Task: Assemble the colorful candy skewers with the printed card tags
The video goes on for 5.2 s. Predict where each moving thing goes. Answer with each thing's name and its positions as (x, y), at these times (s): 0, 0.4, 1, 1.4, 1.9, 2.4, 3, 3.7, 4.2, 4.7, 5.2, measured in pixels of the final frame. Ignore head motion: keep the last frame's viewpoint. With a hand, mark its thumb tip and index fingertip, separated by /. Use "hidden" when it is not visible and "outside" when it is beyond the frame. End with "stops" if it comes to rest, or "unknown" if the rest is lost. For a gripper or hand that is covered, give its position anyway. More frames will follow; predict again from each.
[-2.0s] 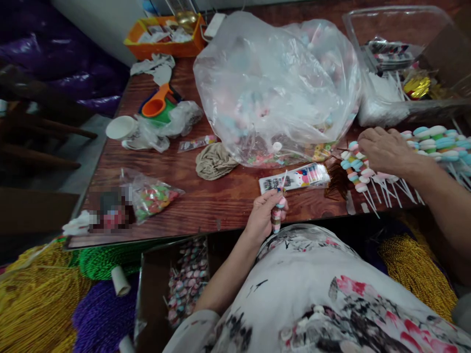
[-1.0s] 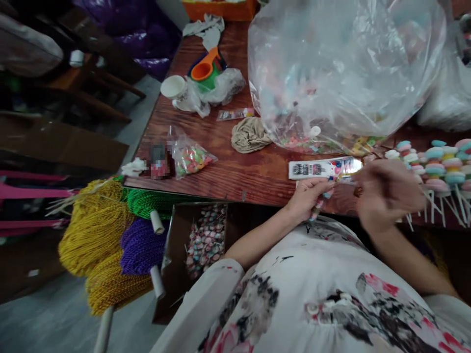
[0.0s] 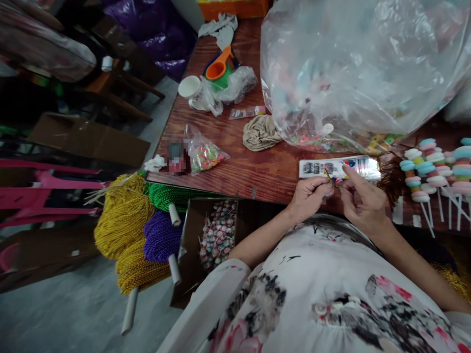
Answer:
wrapped marshmallow skewer: (328, 189) (331, 190) (329, 219) (336, 236) (337, 225) (361, 236) (314, 194) hidden hidden hidden hidden
gold twist tie: (329, 177) (336, 182) (348, 209) (355, 241) (346, 233) hidden hidden hidden hidden hidden hidden
left hand: (336, 185)/(333, 193) (340, 188)/(334, 198) (350, 219)/(344, 222) (356, 245)/(347, 245) (333, 224)/(322, 218) (358, 199)/(358, 181) (309, 194)/(317, 191) (256, 160)/(246, 146) (258, 132)/(255, 134) (255, 130)/(254, 131) (333, 184)/(335, 174)
right hand: (346, 191)/(340, 167) (348, 193)/(358, 176) (359, 214)/(353, 217) (366, 230)/(352, 233) (357, 227)/(343, 228) (341, 193)/(341, 201) (318, 195)/(320, 197) (274, 147)/(269, 135) (271, 138)/(272, 139) (274, 142)/(265, 138) (390, 208)/(385, 204)

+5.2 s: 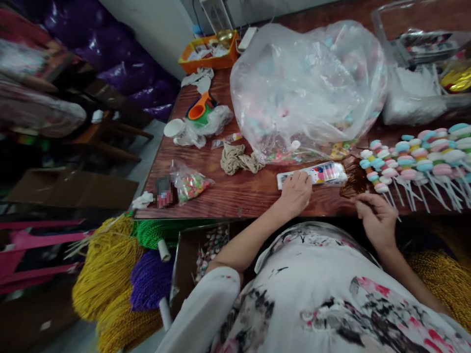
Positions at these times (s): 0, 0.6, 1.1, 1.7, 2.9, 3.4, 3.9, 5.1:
printed candy wrapper: (316, 176) (320, 174) (308, 173) (318, 173) (313, 175) (310, 176) (305, 175) (316, 193)
pastel marshmallow skewer: hidden hidden hidden hidden (389, 147) hidden hidden (317, 191)
left hand: (308, 192)/(308, 183) (305, 178)/(307, 178) (305, 169)/(300, 177) (303, 177)/(307, 178) (303, 171)/(298, 175) (304, 175)/(302, 177) (309, 182)/(308, 175) (339, 214)/(328, 202)
right hand: (356, 203)/(352, 201) (347, 199)/(338, 188) (322, 187)/(313, 178) (366, 186)/(354, 179) (408, 161)/(404, 165) unknown

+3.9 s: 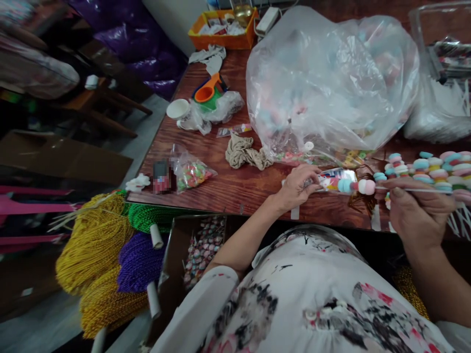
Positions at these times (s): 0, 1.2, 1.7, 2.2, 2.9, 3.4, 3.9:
printed candy wrapper: (320, 181) (331, 203) (319, 220) (322, 213) (316, 210) (299, 233) (319, 199)
pastel marshmallow skewer: hidden (334, 201) (318, 220) (324, 211) (315, 210) (298, 233) (318, 199)
left hand: (324, 189)/(322, 181) (357, 231)/(342, 214) (363, 227)/(347, 218) (336, 202)/(333, 208) (324, 214)/(312, 219) (317, 238)/(303, 242) (323, 202)/(325, 204)

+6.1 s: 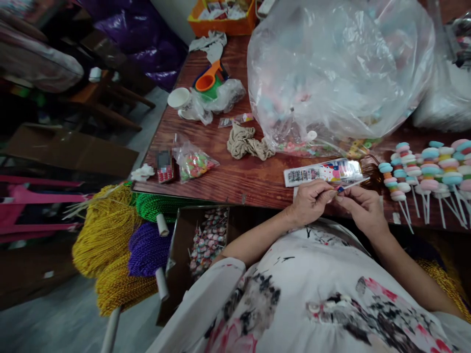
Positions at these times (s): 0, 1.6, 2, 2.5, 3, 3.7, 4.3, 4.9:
printed candy wrapper: (329, 195) (335, 163) (298, 156) (235, 223) hidden hidden hidden hidden
pastel marshmallow skewer: (329, 195) (334, 168) (299, 161) (235, 223) hidden hidden hidden hidden
gold twist tie: (339, 191) (330, 196) (306, 191) hidden hidden hidden hidden hidden
printed candy wrapper: hidden hidden hidden (324, 173) (324, 173) (331, 168) (338, 166) (337, 168)
left hand: (339, 193)/(336, 199) (340, 202)/(333, 202) (306, 206)/(322, 176) (225, 231)/(231, 229) (267, 179)/(261, 186) (318, 178)/(318, 181) (318, 166)/(319, 169) (321, 171)/(324, 171)
right hand: (336, 198)/(337, 201) (337, 188)/(340, 200) (318, 193)/(311, 196) (267, 223)/(260, 210) (322, 216)/(318, 219) (383, 208)/(379, 203) outside unknown

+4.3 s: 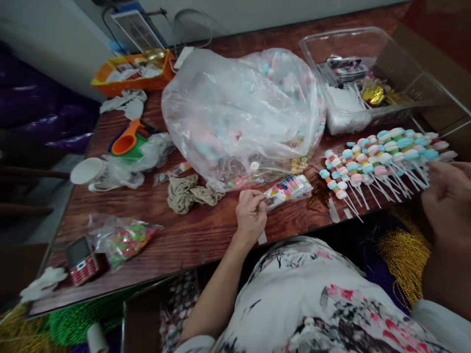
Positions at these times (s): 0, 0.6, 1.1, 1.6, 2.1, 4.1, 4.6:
printed candy wrapper: (283, 192) (285, 193) (267, 197) (263, 203) (269, 203) (280, 223) (291, 231)
pastel marshmallow skewer: hidden hidden (271, 178) (290, 168) (307, 198) (300, 220) (302, 229)
left hand: (266, 199)/(269, 200) (272, 200)/(276, 199) (254, 198)/(251, 199) (263, 205)/(260, 206) (272, 208)/(265, 211) (294, 230)/(296, 217) (315, 243)/(301, 223)

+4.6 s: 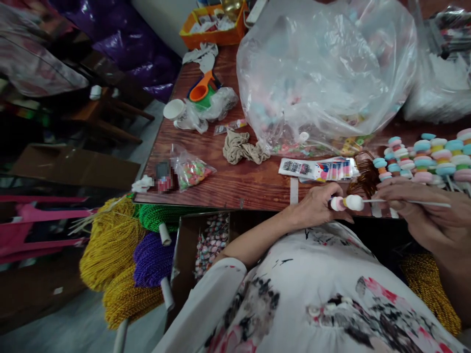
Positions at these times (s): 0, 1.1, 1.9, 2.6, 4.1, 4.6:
printed candy wrapper: (329, 203) (327, 208) (327, 212) (318, 202) (315, 213) (320, 208)
pastel marshmallow skewer: (346, 203) (351, 204) (352, 213) (330, 199) (330, 204) (329, 197)
left hand: (352, 222)/(341, 200) (342, 232)/(330, 213) (340, 236)/(334, 224) (339, 229)/(329, 213) (324, 239)/(323, 221) (329, 228)/(327, 211)
right hand: (392, 200)/(384, 195) (409, 187)/(406, 186) (417, 199)/(409, 200) unknown

